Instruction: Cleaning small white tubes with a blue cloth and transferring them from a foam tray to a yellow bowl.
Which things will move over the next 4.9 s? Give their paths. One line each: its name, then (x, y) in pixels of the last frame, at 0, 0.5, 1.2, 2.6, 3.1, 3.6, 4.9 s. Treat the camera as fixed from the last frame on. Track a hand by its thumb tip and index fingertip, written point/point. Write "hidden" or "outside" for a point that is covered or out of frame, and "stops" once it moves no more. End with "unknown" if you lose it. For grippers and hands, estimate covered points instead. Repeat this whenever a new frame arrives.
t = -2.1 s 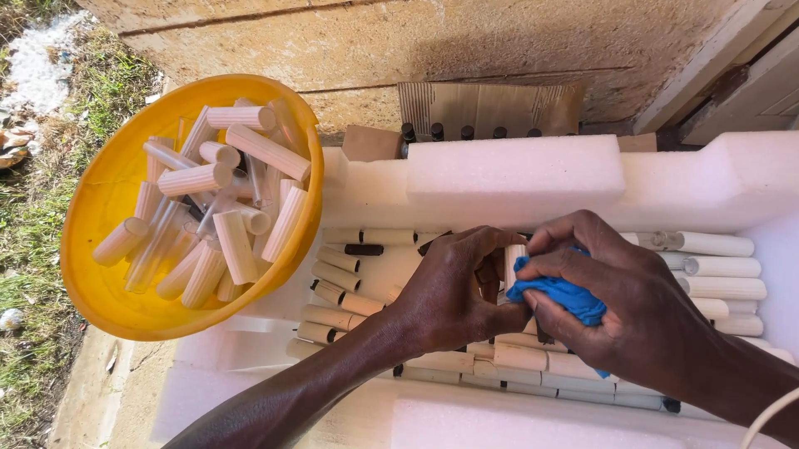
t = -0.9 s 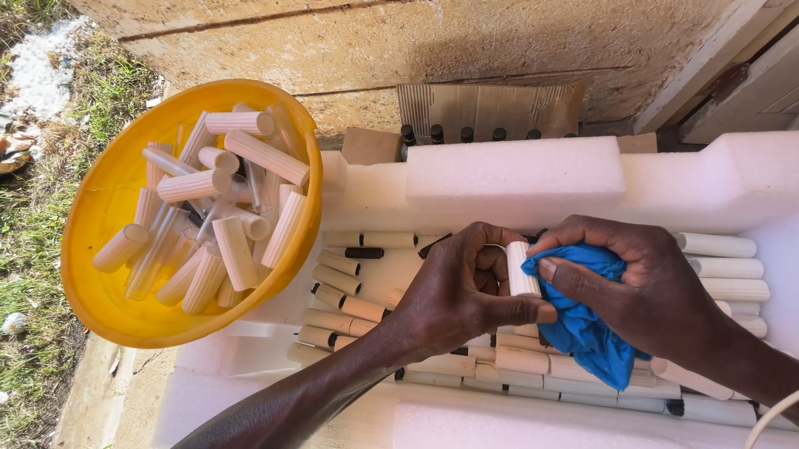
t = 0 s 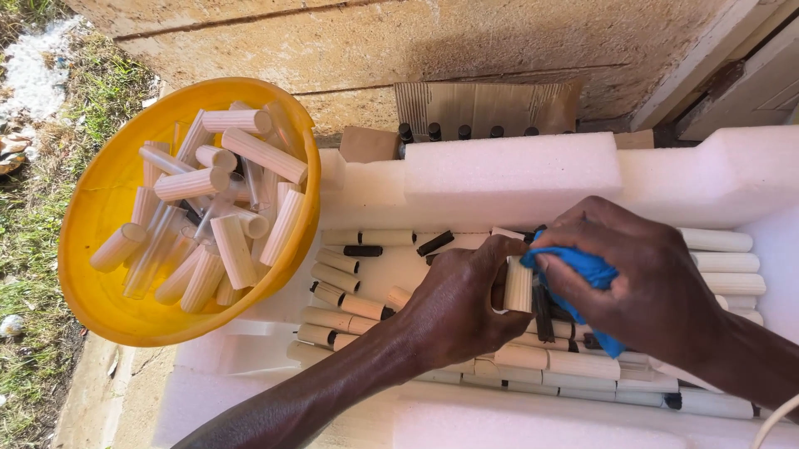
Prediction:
blue cloth: (579, 277) (592, 312) (562, 290) (585, 289) (585, 299) (564, 303) (615, 319)
white ribbed tube: (519, 284) (534, 262) (522, 284) (189, 220) stops
white ribbed tube: (333, 277) (333, 277) (333, 277) hidden (423, 252) (522, 265) (530, 292)
left hand: (520, 313)/(527, 251) (546, 306)/(535, 233) (526, 309)/(513, 286) (361, 278)/(350, 257) (423, 273)/(429, 245) (514, 276)/(529, 246) (544, 347)/(535, 253)
right hand: (541, 263)/(537, 250) (550, 251)/(541, 238) (533, 292)/(522, 277) (559, 255)/(556, 238) (553, 271)/(540, 254) (543, 309)/(538, 277) (561, 281)/(546, 257)

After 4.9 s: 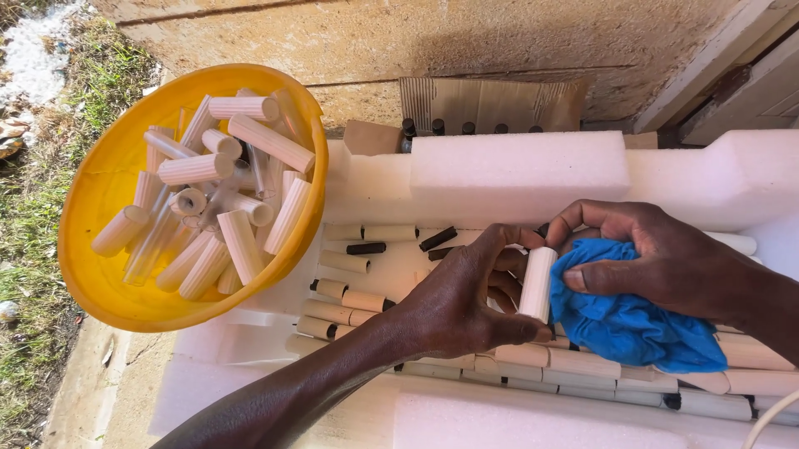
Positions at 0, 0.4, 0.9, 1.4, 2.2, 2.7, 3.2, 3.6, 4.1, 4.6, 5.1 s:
blue cloth: (618, 314) (562, 297) (577, 268) (603, 258) (562, 291) (555, 289) (597, 302) (588, 314) (599, 274) (607, 284) (609, 293)
white ribbed tube: (537, 284) (521, 263) (541, 289) (542, 270) (520, 250) (524, 245) (539, 253) (528, 255) (529, 269) (168, 136) (254, 177)
left hand: (547, 340)/(540, 246) (538, 315)/(519, 240) (549, 331)/(543, 240) (556, 323)/(544, 237) (544, 299)/(528, 208) (551, 308)/(540, 218) (555, 311)/(547, 212) (552, 307)/(536, 214) (551, 322)/(540, 223) (247, 157)/(75, 30) (354, 323)/(365, 320)
right hand: (564, 276)/(550, 252) (532, 282)/(539, 251) (548, 268)/(546, 248) (586, 216)/(581, 214) (554, 276)/(545, 270) (543, 289)/(546, 267) (563, 232)/(548, 255) (546, 257)/(582, 294) (577, 223)/(594, 248) (590, 227)/(569, 211) (580, 237)/(565, 228)

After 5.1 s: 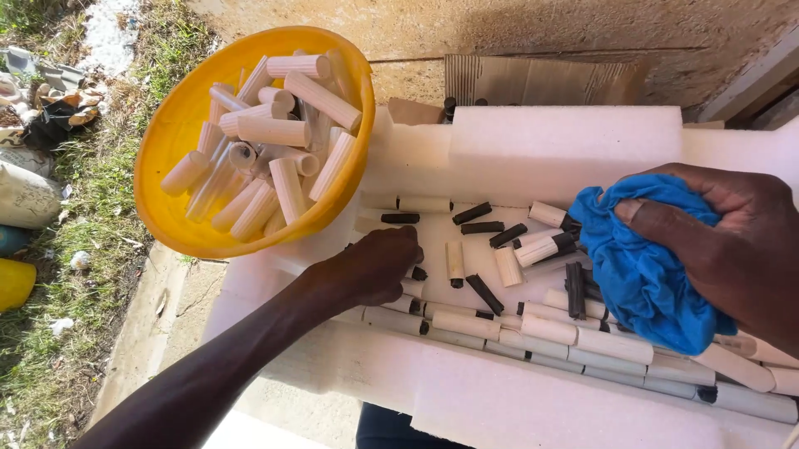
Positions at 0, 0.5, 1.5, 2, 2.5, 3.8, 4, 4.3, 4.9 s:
blue cloth: (645, 264) (636, 283) (682, 236) (656, 227) (655, 242) (620, 267) (637, 244) (622, 253) (646, 271)
white ribbed tube: (402, 269) (468, 241) (537, 203) (583, 216) (592, 229) (564, 203) (587, 234) (577, 242) (595, 214)
left hand: (384, 283)/(394, 281) (473, 244)/(499, 213) (544, 189)/(564, 160) (595, 252)/(618, 181) (601, 268)/(618, 208) (586, 240)/(581, 184) (600, 264)/(600, 209) (587, 279)/(599, 197) (610, 246)/(607, 182)
right hand: (620, 204)/(605, 197) (585, 239)/(578, 247) (643, 195)/(640, 162) (646, 162)/(644, 190) (613, 212)/(616, 206) (606, 231)/(605, 217) (612, 211)/(612, 203) (591, 235)/(593, 213) (615, 200)/(603, 202)

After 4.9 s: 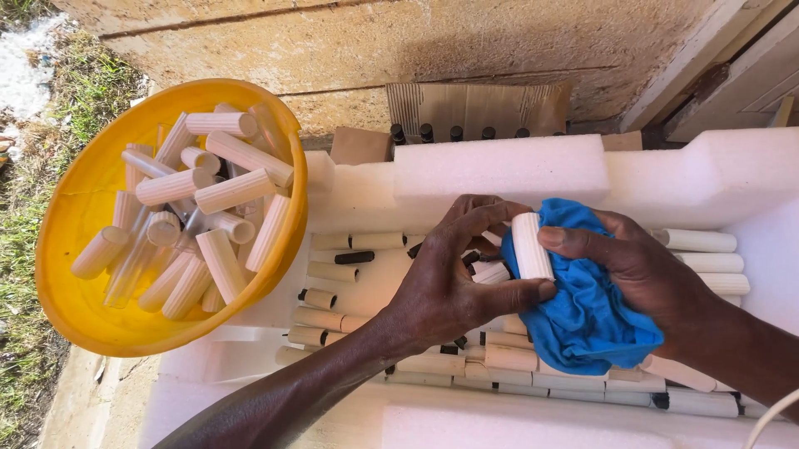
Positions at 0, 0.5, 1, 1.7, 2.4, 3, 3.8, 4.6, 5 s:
blue cloth: (584, 299) (575, 277) (597, 273) (592, 289) (600, 281) (582, 321) (589, 311) (552, 313) (560, 327)
white ribbed tube: (532, 248) (531, 265) (551, 260) (489, 186) (135, 215) stops
white ribbed tube: (332, 272) (332, 272) (332, 272) (332, 272) (371, 275) (397, 278) (513, 256) (507, 241) (518, 252)
left hand: (546, 288)/(537, 223) (542, 309)/(539, 236) (563, 312)/(555, 220) (511, 240)/(475, 150) (365, 317)/(394, 305) (388, 290)/(404, 270) (512, 265)/(531, 244) (532, 295)/(528, 222) (538, 318)/(544, 259)
right hand: (547, 234)/(538, 234) (544, 247)/(548, 235) (568, 202)/(549, 210) (571, 204)/(563, 259) (617, 164)/(572, 264) (533, 272)/(535, 285) (547, 275)/(547, 263) (540, 270)/(522, 243) (537, 287)/(519, 265)

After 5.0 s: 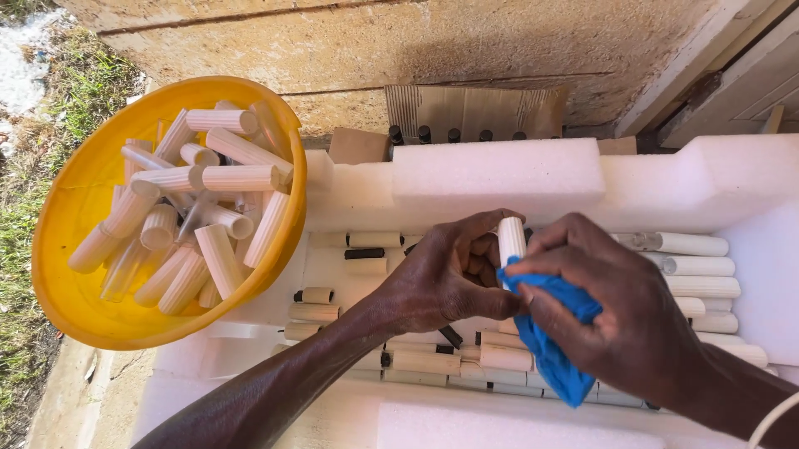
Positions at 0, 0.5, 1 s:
blue cloth: (552, 324) (584, 305) (551, 321)
white ribbed tube: (512, 249) (532, 249) (502, 235)
left hand: (531, 315)/(537, 257) (537, 316)/(550, 207) (521, 291)/(514, 208)
right hand: (530, 285)/(513, 262) (553, 229)/(530, 230) (527, 286)/(515, 258)

